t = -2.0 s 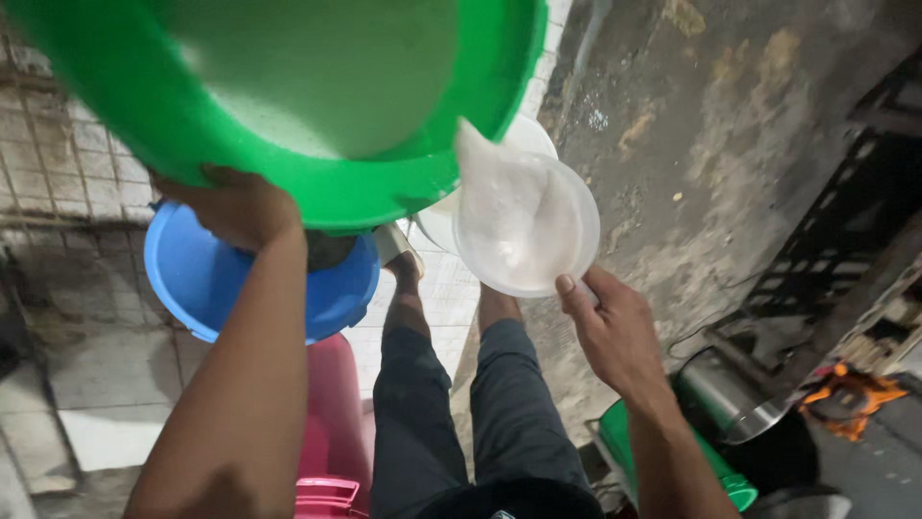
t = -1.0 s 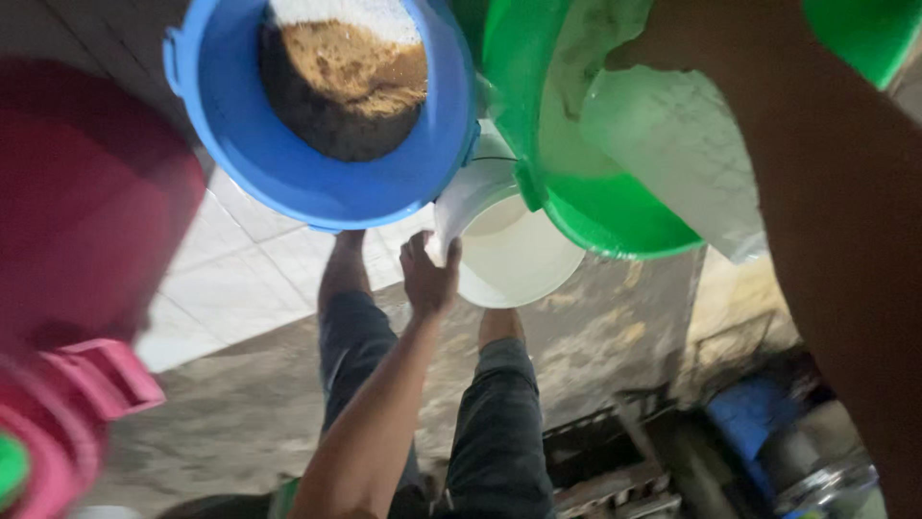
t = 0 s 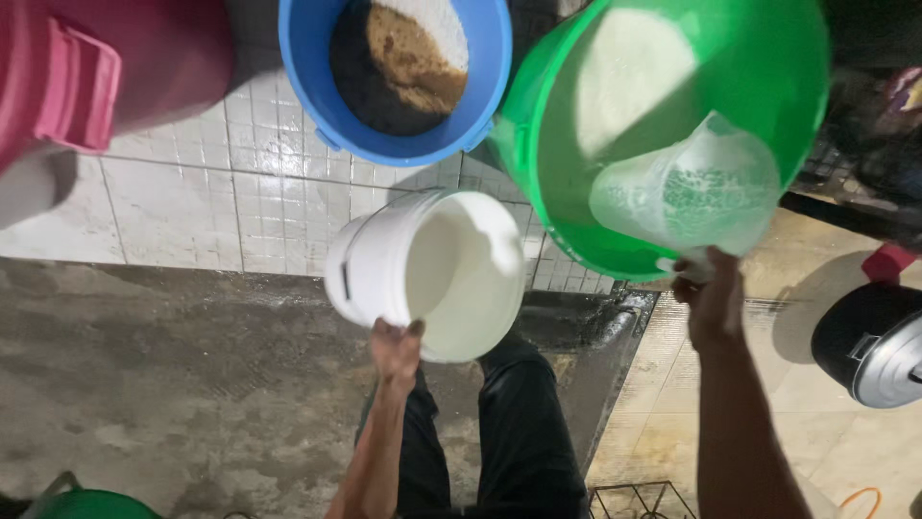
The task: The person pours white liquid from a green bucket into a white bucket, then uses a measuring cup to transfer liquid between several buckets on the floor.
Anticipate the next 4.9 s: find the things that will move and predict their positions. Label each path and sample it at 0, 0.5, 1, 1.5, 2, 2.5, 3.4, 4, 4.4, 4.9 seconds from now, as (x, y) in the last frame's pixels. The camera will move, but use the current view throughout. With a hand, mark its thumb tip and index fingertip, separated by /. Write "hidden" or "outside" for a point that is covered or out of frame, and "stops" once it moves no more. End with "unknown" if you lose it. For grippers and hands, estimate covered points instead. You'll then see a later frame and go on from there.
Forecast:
clear plastic measuring cup: (691, 192) (616, 199) (607, 187) (612, 173) (608, 177) (606, 181) (602, 183) (611, 178) stops
white bucket with wire handle: (429, 274) (407, 327) (472, 292) (477, 278) (492, 270) (488, 267) (496, 257) (502, 249) (504, 247) (498, 251)
left hand: (426, 319)/(404, 306) (384, 432)/(362, 421) (472, 397)/(444, 387) (540, 375)/(490, 386) (569, 360)/(529, 378) (578, 361)/(542, 380) (618, 349)/(562, 354) (639, 341)/(577, 337) (651, 327)/(586, 333) (635, 341)/(571, 338)
right hand: (720, 251)/(695, 254) (646, 242)/(646, 229) (630, 233)/(643, 220) (634, 225)/(641, 213) (628, 224)/(635, 212) (619, 236)/(620, 223) (616, 233)/(619, 218) (626, 226)/(630, 215) stops

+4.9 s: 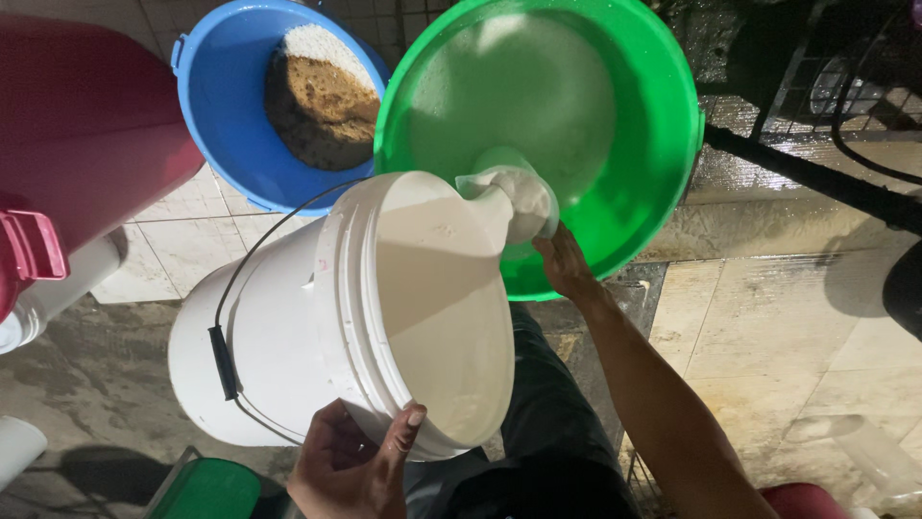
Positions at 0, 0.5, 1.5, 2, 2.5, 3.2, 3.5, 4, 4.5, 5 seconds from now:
clear plastic measuring cup: (513, 198) (509, 196) (509, 208) (487, 213) (423, 204) (357, 229) (346, 245) (322, 201) (516, 204) (509, 189)
white bucket with wire handle: (350, 314) (354, 317) (358, 338) (308, 366) (267, 378) (278, 377) (262, 385) (236, 401) (287, 374) (341, 329)
left hand: (413, 407)/(371, 403) (415, 410)/(372, 407) (317, 434)/(286, 418) (263, 473)/(249, 450) (253, 471)/(238, 460) (275, 460)/(263, 453) (266, 461)/(259, 458) (255, 475)/(249, 470) (315, 475)/(300, 445) (398, 432)/(360, 432)
right hand: (532, 238)/(531, 230) (535, 229)/(532, 214) (544, 234)/(537, 216) (530, 251)/(529, 222) (450, 240)/(494, 239) (345, 256)/(407, 238) (311, 246)/(361, 223) (246, 231)/(253, 174) (553, 246)/(558, 222) (531, 233)/(554, 214)

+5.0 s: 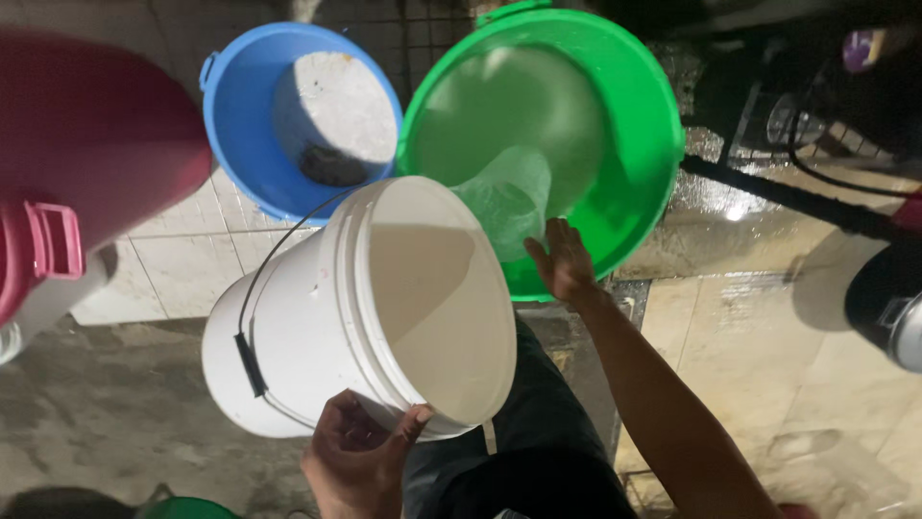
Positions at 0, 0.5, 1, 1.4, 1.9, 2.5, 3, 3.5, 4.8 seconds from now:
clear plastic measuring cup: (507, 202) (511, 196) (516, 202) (516, 200) (516, 200) (516, 202) (522, 206) (470, 204) (262, 176)
white bucket with wire handle: (367, 313) (393, 297) (398, 290) (402, 286) (407, 283) (399, 284) (363, 314) (281, 340) (221, 319)
left hand: (421, 406)/(384, 409) (451, 389)/(405, 378) (465, 378)/(416, 366) (484, 361)/(423, 349) (488, 353)/(427, 341) (463, 362)/(415, 349) (324, 408)/(300, 391) (288, 421)/(276, 415) (263, 352)/(280, 342)
right hand: (528, 241)/(547, 224) (531, 239)/(546, 225) (540, 235)/(553, 217) (537, 241)/(537, 227) (538, 240)/(539, 225) (545, 230)/(541, 212) (555, 240)/(547, 232) (493, 251)/(535, 246) (236, 205)/(232, 148)

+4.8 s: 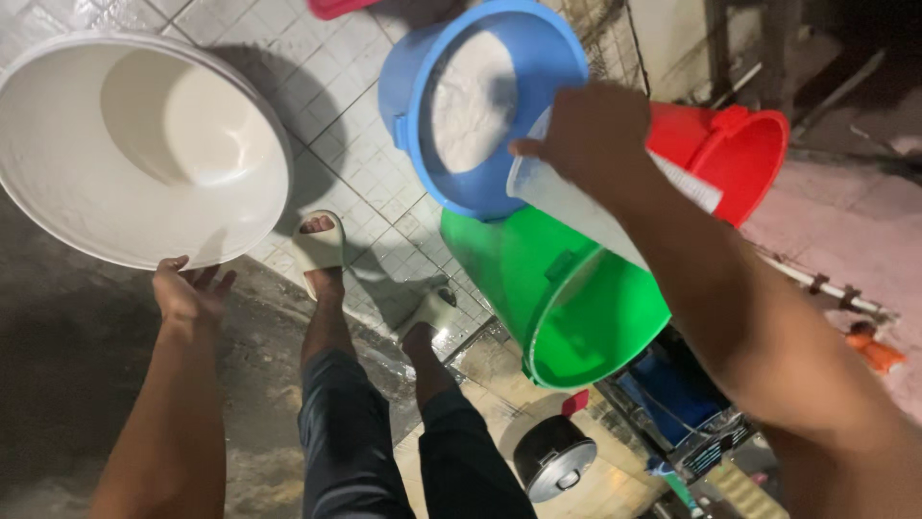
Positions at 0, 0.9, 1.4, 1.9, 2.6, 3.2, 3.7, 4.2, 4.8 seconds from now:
clear plastic measuring cup: (605, 190) (620, 330) (711, 313) (763, 314) (744, 300) (720, 307) (720, 305) (724, 295) (711, 273)
white bucket with wire handle: (144, 148) (226, 164) stops
orange tap handle: (869, 343) outside hidden hidden (902, 369) stops
left hand: (177, 249)/(189, 245) (864, 377)/(889, 361) (792, 306)/(776, 293) (864, 330)/(826, 328) (474, 400)/(427, 408) (472, 369)/(446, 360) (524, 410)/(496, 391) (502, 422)/(469, 409) (478, 466)/(448, 451)
right hand: (511, 154)/(571, 124) (629, 351)/(599, 356) (713, 327)/(683, 329) (757, 329)/(727, 327) (733, 321)/(704, 316) (713, 330)/(693, 328) (721, 342)/(694, 338) (720, 329)/(697, 330) (695, 302)/(674, 301)

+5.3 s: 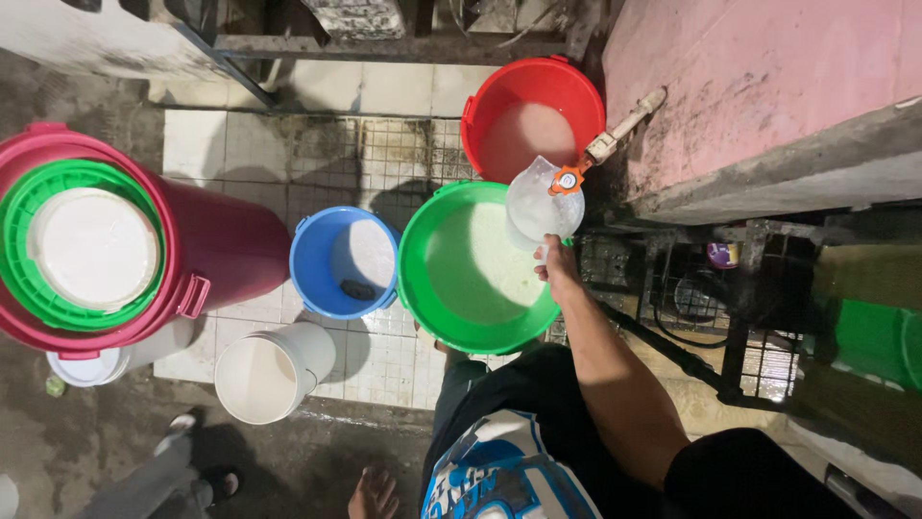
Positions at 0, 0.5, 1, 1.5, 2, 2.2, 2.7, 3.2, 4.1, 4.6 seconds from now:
left hand: (364, 453)/(375, 449) (426, 453)/(435, 446) (417, 456)/(423, 454) (425, 450)/(434, 449) (426, 451)/(424, 449) (430, 449)/(430, 449) (432, 446)/(435, 446) (431, 444)/(434, 443) (430, 439)/(432, 440) (434, 427)/(435, 428)
right hand: (547, 229)/(536, 242) (545, 229)/(537, 242) (554, 229)/(547, 239) (559, 226)/(551, 235) (562, 219)/(551, 233) stops

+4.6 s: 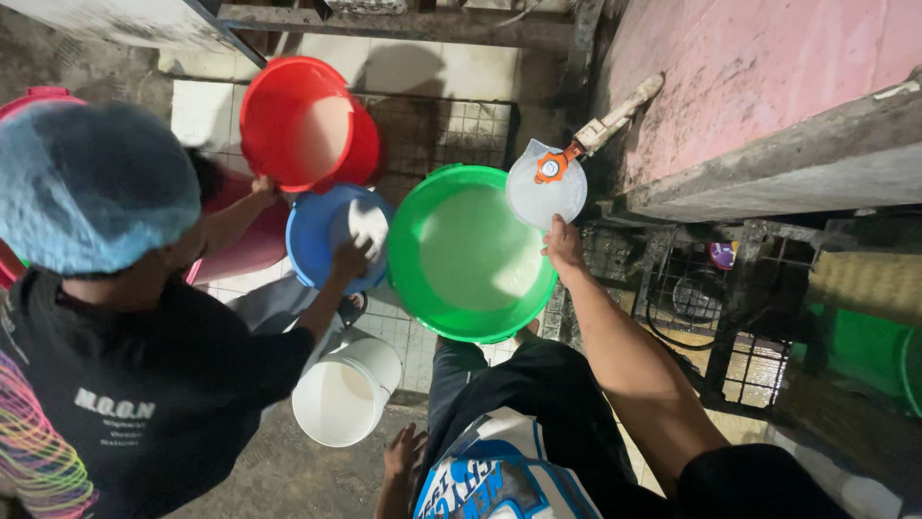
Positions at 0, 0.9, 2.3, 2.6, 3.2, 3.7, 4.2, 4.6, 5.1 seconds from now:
clear plastic measuring cup: (545, 187) (543, 191) (544, 178) (543, 188) (546, 206) (544, 210) (546, 211) (546, 210) (527, 200)
left hand: (413, 409)/(416, 409) (413, 413)/(413, 416) (413, 381)/(413, 384) (418, 379)/(417, 380) (429, 394)/(434, 394) (417, 391)/(420, 392) (424, 282)/(428, 279) (550, 164)/(527, 182) (577, 178)/(552, 195)
right hand: (554, 207)/(545, 220) (551, 210)/(544, 223) (559, 195)/(556, 205) (564, 203)/(561, 208) (559, 222)/(554, 237) (556, 232)/(549, 247) (559, 226)/(551, 240) (551, 221)/(546, 233) (546, 212)/(539, 218)

